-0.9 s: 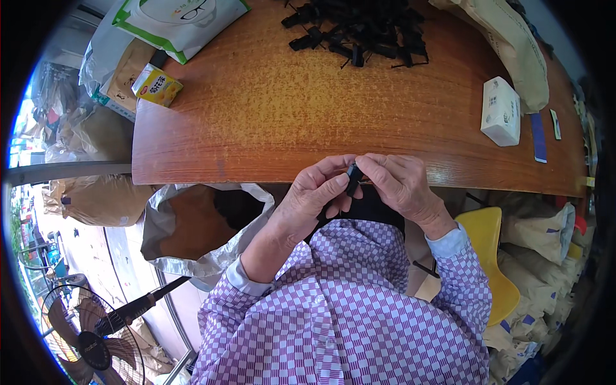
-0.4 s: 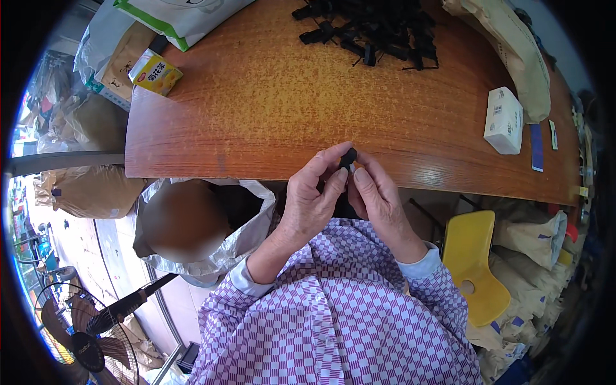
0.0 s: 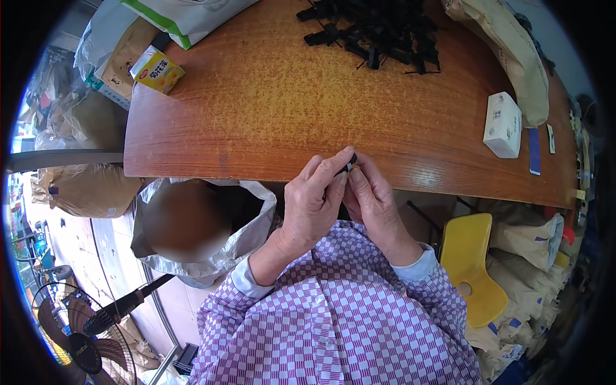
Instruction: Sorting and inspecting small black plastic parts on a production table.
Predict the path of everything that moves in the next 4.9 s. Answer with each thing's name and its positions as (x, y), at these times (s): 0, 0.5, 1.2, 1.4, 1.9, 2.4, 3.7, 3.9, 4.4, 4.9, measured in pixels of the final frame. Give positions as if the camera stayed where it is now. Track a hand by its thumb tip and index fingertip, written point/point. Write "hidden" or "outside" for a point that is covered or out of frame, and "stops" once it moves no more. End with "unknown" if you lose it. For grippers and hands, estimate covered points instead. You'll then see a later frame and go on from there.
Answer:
small black plastic part: (347, 165) (343, 176) (349, 192) (348, 187) (334, 182) (316, 174) (342, 172) (330, 168) (322, 177) (343, 178)
small metal trimming blade: (349, 167) (348, 175) (366, 174) (367, 175) (345, 182) (326, 174) (353, 187) (347, 185) (332, 179) hidden
left hand: (338, 176)/(346, 149) (337, 182)/(344, 160) (342, 197)/(347, 166) (347, 201)/(352, 167) (338, 193)/(338, 172) (318, 184)/(314, 167) (348, 185)/(341, 150) (340, 181)/(330, 156) (331, 187)/(322, 166) (341, 180)/(346, 165)
right hand: (355, 168)/(340, 155) (352, 178)/(341, 169) (362, 184)/(354, 179) (359, 189)/(355, 188) (349, 188)/(342, 189) (327, 181)/(319, 177) (356, 191)/(356, 182) (357, 195)/(359, 180) (337, 183)/(334, 182) (355, 183)/(353, 179)

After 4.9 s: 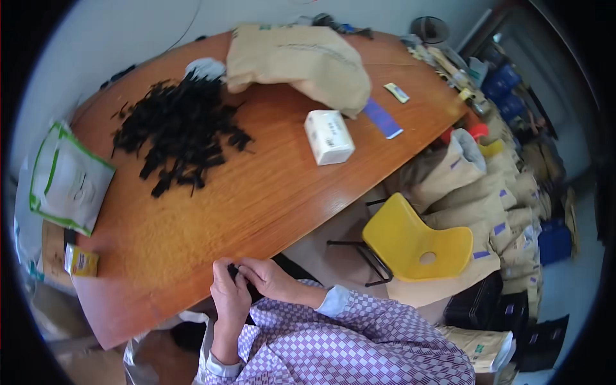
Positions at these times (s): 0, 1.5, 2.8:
small black plastic part: (233, 271) hidden (266, 305)
left hand: (235, 273)/(229, 262) (293, 280)/(292, 267) (262, 305)/(261, 291)
right hand: (242, 270)/(241, 268) (288, 188)/(292, 188) (284, 286)/(273, 269)

